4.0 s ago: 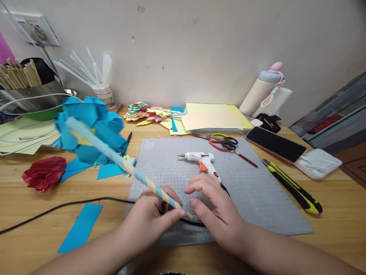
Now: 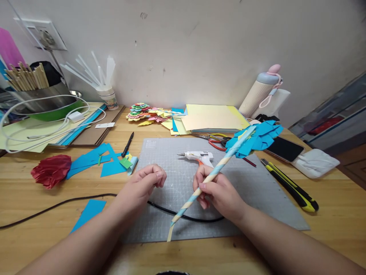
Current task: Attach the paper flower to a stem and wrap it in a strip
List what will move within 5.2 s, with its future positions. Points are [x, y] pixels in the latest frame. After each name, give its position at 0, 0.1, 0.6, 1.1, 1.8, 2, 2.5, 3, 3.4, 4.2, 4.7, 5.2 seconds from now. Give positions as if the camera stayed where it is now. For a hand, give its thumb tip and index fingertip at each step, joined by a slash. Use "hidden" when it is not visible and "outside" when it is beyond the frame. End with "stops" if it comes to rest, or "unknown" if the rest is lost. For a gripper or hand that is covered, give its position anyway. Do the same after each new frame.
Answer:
blue and yellow paper flower on a striped stem: [222, 163] [222, 163] [210, 159] [189, 155] [195, 153] [195, 153] [202, 155] [203, 155] [199, 154] [199, 161] [193, 164] [173, 179]
left hand: [163, 173]/[159, 185] [163, 170]/[161, 187] [180, 193]/[191, 192] [181, 195]/[192, 195] [183, 197]/[197, 197] [183, 200]/[199, 199] [185, 212]/[199, 186] [185, 210]/[199, 191] [186, 220]/[199, 184] [182, 189]/[181, 189] [180, 185]/[180, 180] [169, 172]/[172, 174]
right hand: [198, 185]/[202, 185] [199, 183]/[203, 184] [189, 184]/[191, 182] [187, 186]/[190, 191] [188, 184]/[191, 190] [188, 184]/[190, 190] [196, 173]/[197, 181] [190, 185]/[193, 188] [195, 177]/[197, 185] [191, 177]/[196, 186] [189, 177]/[183, 182] [180, 195]/[178, 202]

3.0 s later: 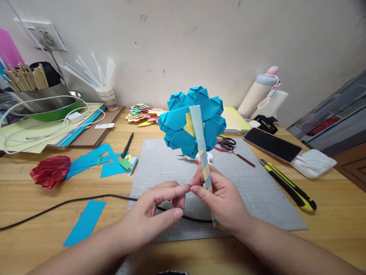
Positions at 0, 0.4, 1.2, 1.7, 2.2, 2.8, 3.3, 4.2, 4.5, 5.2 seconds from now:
blue and yellow paper flower on a striped stem: [203, 155] [199, 155] [200, 161] [193, 165] [174, 179] [171, 179] [188, 171] [190, 153] [162, 150] [151, 149]
left hand: [186, 210]/[199, 191] [187, 220]/[199, 184] [182, 189]/[181, 189] [181, 185]/[181, 180] [170, 172]/[172, 174] [166, 168]/[168, 170] [181, 182]/[180, 170] [206, 192]/[203, 196] [180, 171]/[178, 171] [170, 166]/[170, 165]
right hand: [191, 185]/[193, 188] [196, 177]/[197, 185] [191, 178]/[196, 186] [189, 178]/[183, 183] [180, 195]/[178, 202] [177, 202]/[179, 208] [191, 174]/[186, 185] [200, 170]/[188, 178] [186, 206]/[185, 215] [181, 201]/[187, 209]

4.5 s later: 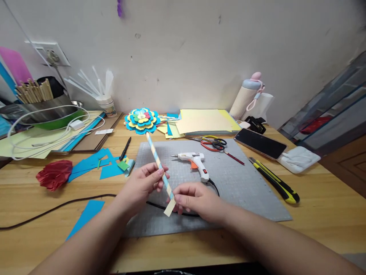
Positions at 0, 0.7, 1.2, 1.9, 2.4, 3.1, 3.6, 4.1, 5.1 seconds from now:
blue and yellow paper flower on a striped stem: [153, 150] [145, 151] [135, 148] [132, 148] [121, 150] [113, 151] [114, 150] [114, 152] [113, 154]
scissors with red and yellow handles: [204, 141] [204, 141] [204, 141] [204, 140] [216, 142] [191, 215] [182, 209] [181, 207] [185, 203]
left hand: [169, 169]/[169, 169] [161, 164]/[162, 165] [152, 159]/[152, 159] [149, 158]/[150, 159] [142, 158]/[139, 164] [139, 158]/[134, 162] [143, 158]/[137, 161] stops
right hand: [173, 198]/[174, 207] [171, 195]/[177, 203] [216, 141]/[214, 138] [209, 145]/[208, 141] [212, 147]/[210, 161] [192, 245]/[201, 245] [180, 236]/[188, 236] [177, 229]/[188, 232] [190, 220]/[184, 231]

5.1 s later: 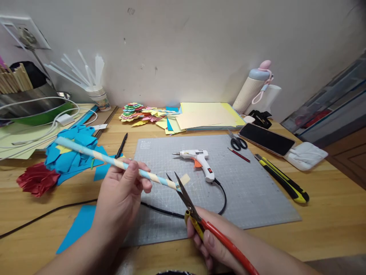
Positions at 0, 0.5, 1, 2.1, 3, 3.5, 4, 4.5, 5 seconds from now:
blue and yellow paper flower on a striped stem: [104, 158] [78, 184] [73, 203] [78, 206] [94, 183] [112, 178] [111, 175] [100, 178] [98, 178]
scissors with red and yellow handles: [194, 214] [196, 207] [195, 201] [194, 201] [221, 163] [219, 151] [223, 155] [227, 194] [223, 193]
left hand: [141, 162]/[136, 166] [145, 173]/[133, 178] [148, 179]/[136, 185] [152, 178]/[139, 185] [158, 179]/[148, 183] [162, 192]/[153, 186] [158, 185]/[152, 181] [157, 180]/[149, 180] [156, 180]/[148, 179]
right hand: [202, 237]/[191, 243] [201, 219]/[190, 230] [195, 211]/[188, 222] [190, 202]/[191, 223] [209, 165]/[212, 176] [223, 158]/[223, 156] [218, 164]/[220, 162] [212, 206]/[229, 196] [210, 202]/[228, 200]

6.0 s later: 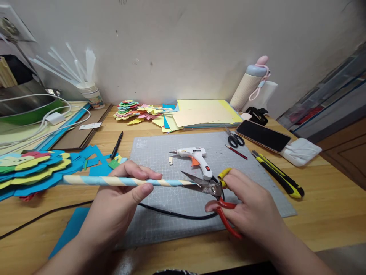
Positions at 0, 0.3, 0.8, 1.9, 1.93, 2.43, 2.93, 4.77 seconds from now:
blue and yellow paper flower on a striped stem: [83, 180] [85, 177] [87, 177] [210, 87] [208, 89] [206, 92] [204, 96] [184, 128]
scissors with red and yellow handles: [216, 189] [224, 181] [220, 152] stops
small pale yellow paper scrap: [170, 160] [170, 160] [170, 160] hidden hidden [162, 187] [161, 184] [115, 203]
left hand: [154, 180]/[143, 180] [154, 179]/[144, 180] [156, 182]/[146, 166] [172, 176]/[173, 162] [172, 176]/[173, 164] [162, 193]/[163, 183] [156, 189]/[157, 191] unknown
right hand: [207, 199]/[227, 199] [211, 186]/[232, 189] [222, 159]/[224, 161] [207, 147]/[200, 151] [207, 147]/[200, 151] [208, 147]/[201, 152] [208, 147]/[200, 152] [187, 172]/[178, 167]

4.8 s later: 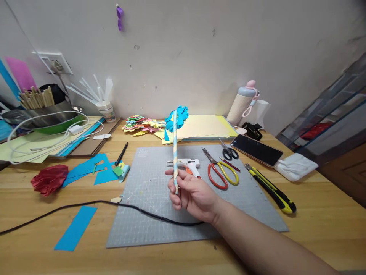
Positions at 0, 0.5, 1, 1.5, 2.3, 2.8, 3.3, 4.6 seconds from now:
blue and yellow paper flower on a striped stem: [175, 141] [164, 142] [155, 152] [155, 168] [146, 164] [150, 163] [154, 167] [154, 167]
white hot glue gun: [191, 164] [191, 164] [191, 164] [191, 164] [191, 164] [189, 163] [183, 155] [174, 165]
right hand: [175, 178]/[168, 174] [170, 187]/[159, 183] [168, 191]/[159, 208] [159, 198]/[155, 203] [174, 181]/[174, 188] [190, 174]/[197, 174] [184, 170]/[186, 170] [170, 183]/[174, 182]

